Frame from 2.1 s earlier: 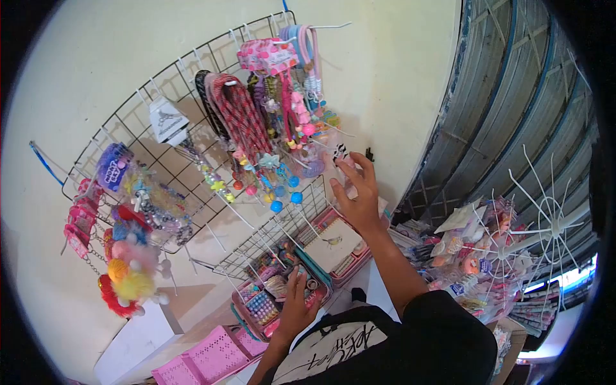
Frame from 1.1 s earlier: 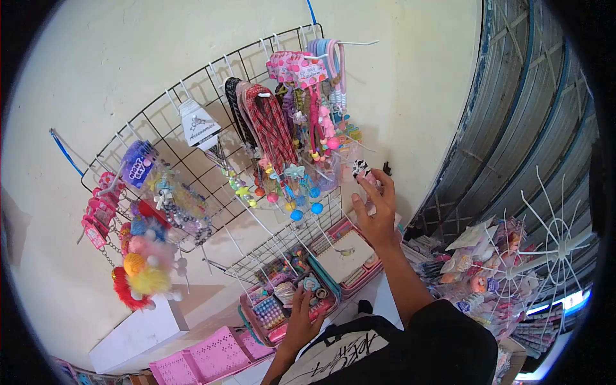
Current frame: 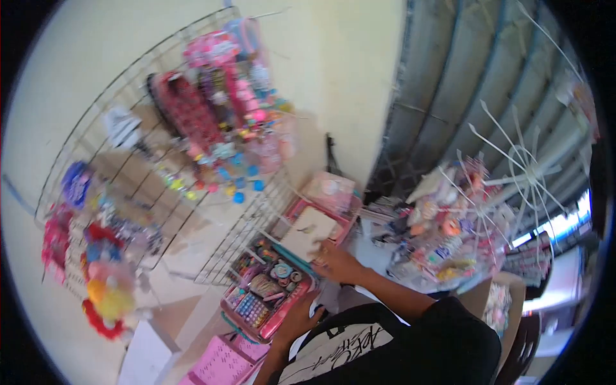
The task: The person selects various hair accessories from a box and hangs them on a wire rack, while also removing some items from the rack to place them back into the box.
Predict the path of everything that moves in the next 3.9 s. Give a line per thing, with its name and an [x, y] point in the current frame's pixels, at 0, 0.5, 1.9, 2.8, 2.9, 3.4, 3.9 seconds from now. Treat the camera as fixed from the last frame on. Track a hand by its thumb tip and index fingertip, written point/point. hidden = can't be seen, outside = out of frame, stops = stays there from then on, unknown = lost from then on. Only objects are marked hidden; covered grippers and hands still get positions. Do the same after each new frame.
cow-print hair clip packet: hidden hidden [464, 318] [474, 318] [465, 298] [395, 287] [304, 285]
pink hair clip packet: hidden hidden [501, 329] [485, 335] [471, 328] [404, 313] [316, 309]
left hand: [323, 310]/[318, 292] [402, 322]/[410, 308] [480, 321]/[477, 321] [485, 315]/[482, 323] [472, 307]/[470, 312] [398, 305]/[394, 304] [312, 305]/[306, 311]
right hand: [315, 270]/[311, 255] [412, 328]/[409, 317] [487, 338]/[489, 332] [488, 337]/[490, 331] [472, 338]/[474, 332] [399, 305]/[410, 293] [309, 291]/[313, 283]

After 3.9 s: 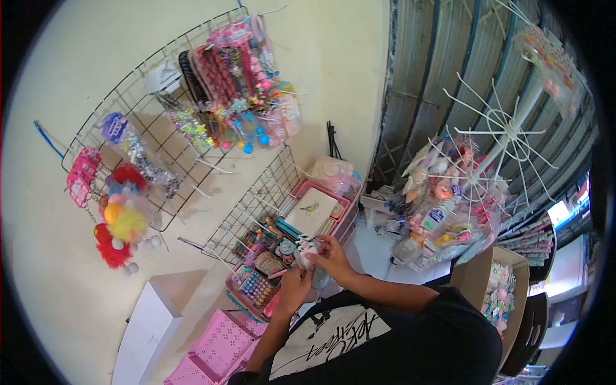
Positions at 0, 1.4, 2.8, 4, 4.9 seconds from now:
cow-print hair clip packet: [306, 252] [277, 225] [282, 122] hidden hidden
pink hair clip packet: [317, 269] [276, 125] hidden hidden hidden
left hand: [313, 267]/[307, 275] [292, 236]/[288, 228] [315, 297]/[319, 294] [408, 303]/[396, 308] [472, 314]/[486, 308]
right hand: [310, 251]/[314, 246] [290, 183]/[289, 179] [302, 196]/[302, 189] [515, 271]/[508, 273] [455, 354]/[463, 348]

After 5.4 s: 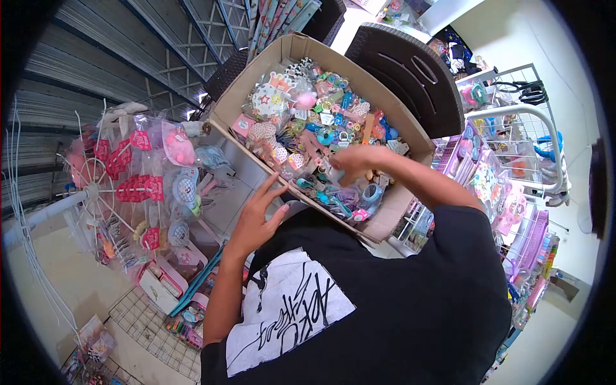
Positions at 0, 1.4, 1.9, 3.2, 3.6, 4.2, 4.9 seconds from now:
round blue case packet with pink tag: [332, 171] [241, 244] [210, 327] outside outside outside outside
round blue case packet with pink tag: [369, 199] [333, 157] [206, 316] outside outside outside outside
left hand: [284, 209]/[286, 185] [227, 229]/[233, 226] [190, 323]/[194, 318] outside outside outside outside
right hand: [346, 184]/[344, 171] [313, 143]/[319, 152] [197, 323]/[199, 314] outside outside outside outside

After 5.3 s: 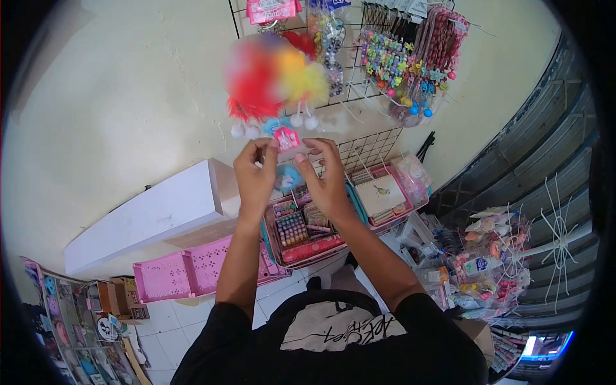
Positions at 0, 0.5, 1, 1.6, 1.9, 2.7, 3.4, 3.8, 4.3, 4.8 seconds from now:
round blue case packet with pink tag: [288, 166] [282, 131] stops
round blue case packet with pink tag: hidden hidden hidden outside outside [458, 377] [469, 362] [466, 323] [364, 248] [297, 175]
round blue case packet with pink tag: hidden hidden hidden hidden hidden outside [458, 384] [454, 344] [389, 260] [310, 193]
left hand: [274, 144]/[274, 146] [248, 147]/[248, 142] [421, 336]/[428, 333] [432, 372]/[445, 375] [438, 375]/[449, 376] [458, 375]/[459, 370] [469, 353]/[465, 357] [469, 309]/[469, 310] [353, 228]/[357, 226] [286, 161]/[290, 174]
right hand: [301, 158]/[307, 153] [359, 257]/[360, 250] [461, 347]/[458, 346] outside outside [463, 379]/[450, 373] [471, 372]/[468, 373] [465, 333]/[464, 329] [386, 235]/[378, 229] [304, 158]/[301, 160]

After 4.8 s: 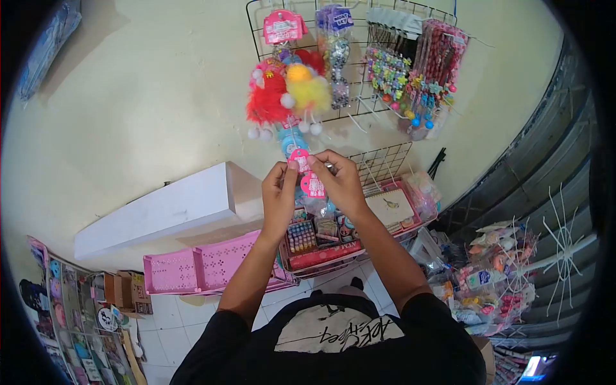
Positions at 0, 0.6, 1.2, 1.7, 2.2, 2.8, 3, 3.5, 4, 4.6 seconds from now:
round blue case packet with pink tag: [302, 175] [298, 163] [293, 143] [293, 143] hidden hidden hidden hidden hidden hidden
round blue case packet with pink tag: [317, 196] [329, 202] [313, 205] [304, 176] [295, 152] hidden hidden hidden hidden hidden
left hand: [295, 164]/[298, 177] [287, 138]/[288, 144] [309, 200]/[308, 203] [292, 159]/[294, 167] [273, 159]/[261, 150] [416, 332]/[421, 326] [442, 360]/[447, 355] [480, 372]/[486, 370] [475, 363]/[488, 360] [473, 363]/[480, 360]
right hand: [311, 162]/[308, 164] [325, 167]/[332, 160] [319, 178]/[323, 175] [309, 158]/[308, 157] [337, 253]/[339, 246] [422, 332]/[428, 324] [456, 361]/[462, 359] outside outside outside

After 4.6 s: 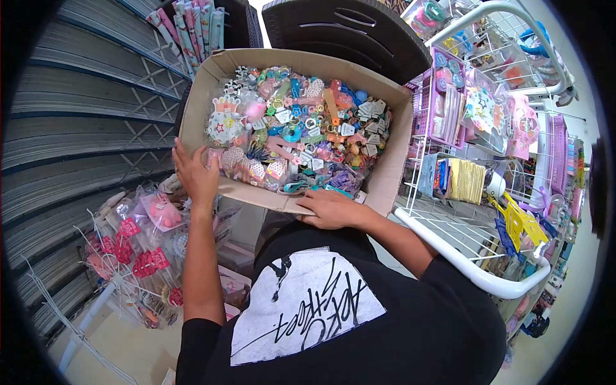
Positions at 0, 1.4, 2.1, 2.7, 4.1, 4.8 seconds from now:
pink pom-pom packet: [255, 111] [255, 111] [255, 111] [267, 87] [196, 293] outside
left hand: [213, 156]/[202, 147] [212, 155]/[204, 150] [212, 152]/[203, 148] [211, 154]/[203, 149] [192, 307]/[190, 298] outside
right hand: [301, 220]/[299, 204] [279, 178]/[286, 165] [273, 168]/[271, 152] [267, 84]/[266, 84] [184, 292]/[181, 287] outside

